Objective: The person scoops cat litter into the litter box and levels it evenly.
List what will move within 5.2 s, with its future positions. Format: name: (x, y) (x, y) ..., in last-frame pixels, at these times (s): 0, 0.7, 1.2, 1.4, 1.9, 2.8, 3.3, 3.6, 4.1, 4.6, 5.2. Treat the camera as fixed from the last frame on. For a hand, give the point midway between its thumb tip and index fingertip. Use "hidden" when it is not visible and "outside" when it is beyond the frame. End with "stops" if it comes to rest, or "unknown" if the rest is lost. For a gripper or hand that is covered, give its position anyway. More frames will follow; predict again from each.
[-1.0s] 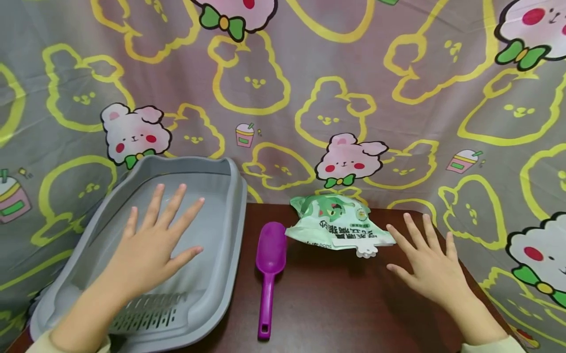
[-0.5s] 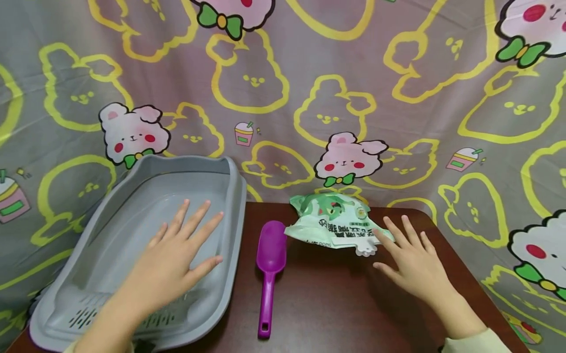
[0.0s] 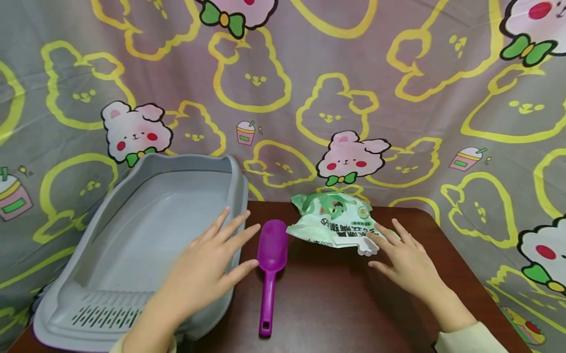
white piano-key bag clip: (366, 243) (366, 243) (366, 243) (366, 243) (367, 241) (362, 239) (362, 240) (359, 240) (365, 244) (368, 243) (378, 242)
left hand: (260, 244) (307, 258) (325, 246) (326, 241) (320, 238) (312, 238) stops

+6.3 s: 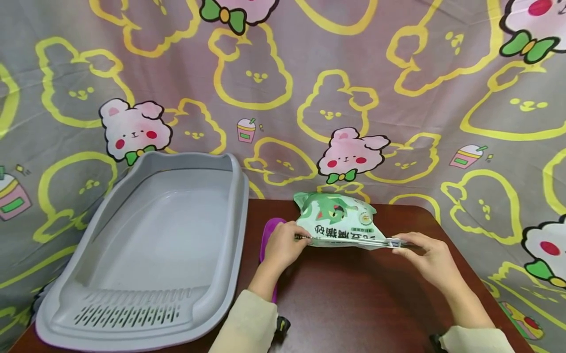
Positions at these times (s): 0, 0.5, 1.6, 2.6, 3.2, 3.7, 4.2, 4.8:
white piano-key bag clip: (394, 242) (401, 243) (415, 248) (430, 254) (433, 258) (435, 258) (440, 262) (432, 264)
right hand: (394, 247) (404, 248) (418, 252) (431, 255) (435, 260) (435, 259) (448, 266) (435, 266)

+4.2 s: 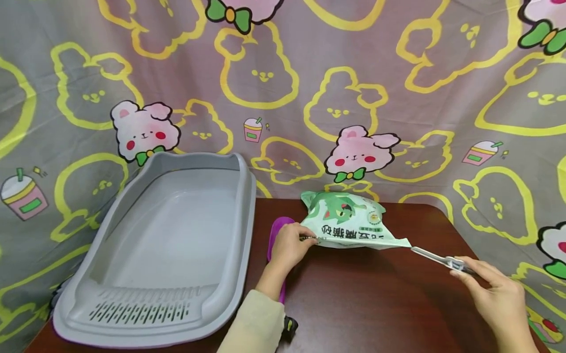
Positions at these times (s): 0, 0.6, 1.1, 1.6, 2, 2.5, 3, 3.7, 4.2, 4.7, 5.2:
white piano-key bag clip: (452, 263) (444, 265) (429, 274) (424, 284) (416, 289) (408, 292) (402, 290) stops
right hand: (460, 267) (447, 267) (432, 275) (427, 284) (419, 288) (408, 289) (402, 287) (399, 285) (403, 283) (420, 254) (403, 244)

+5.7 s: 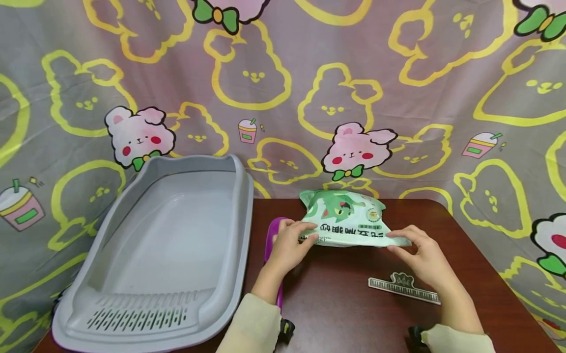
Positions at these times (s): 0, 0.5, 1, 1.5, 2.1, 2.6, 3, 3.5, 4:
green and white cat litter bag: (345, 219) (345, 219) (345, 222) (344, 222) (344, 224) (345, 226) (345, 226) stops
left hand: (318, 231) (319, 233) (318, 237) (315, 242) (315, 245) (311, 250) (312, 248) (314, 238) (316, 238)
right hand: (388, 245) (390, 248) (386, 254) (383, 257) (382, 258) (380, 260) (381, 261) (382, 248) (382, 248)

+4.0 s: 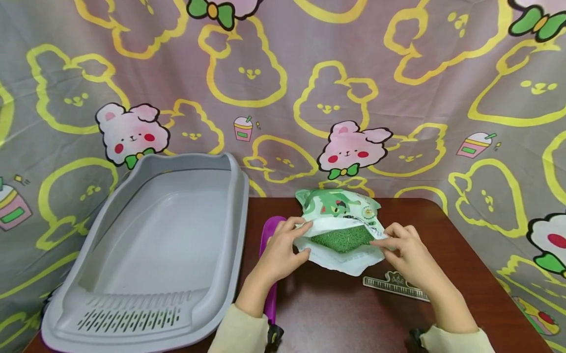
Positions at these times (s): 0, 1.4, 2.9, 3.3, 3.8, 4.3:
left hand: (311, 237) (310, 231) (312, 228) stops
right hand: (377, 247) (384, 238) (387, 224) (381, 235) (381, 246) (382, 250)

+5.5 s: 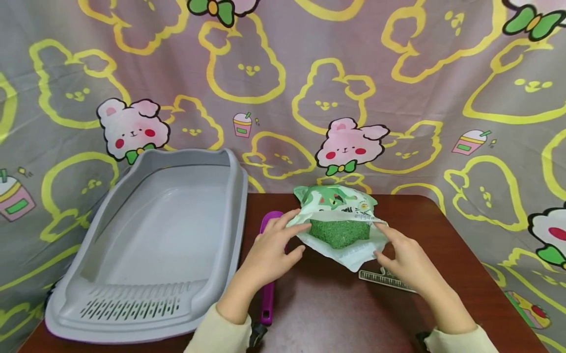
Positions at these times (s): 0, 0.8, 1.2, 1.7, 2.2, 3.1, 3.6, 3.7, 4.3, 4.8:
purple plastic scoop: (267, 293) (267, 293) (267, 293) (273, 257) (279, 258) (283, 259) (281, 258) (278, 258) (250, 253) (256, 250)
left hand: (307, 236) (273, 250) (275, 270) (275, 277) (275, 276) (276, 271) (269, 274) (267, 274) (236, 277) (236, 278)

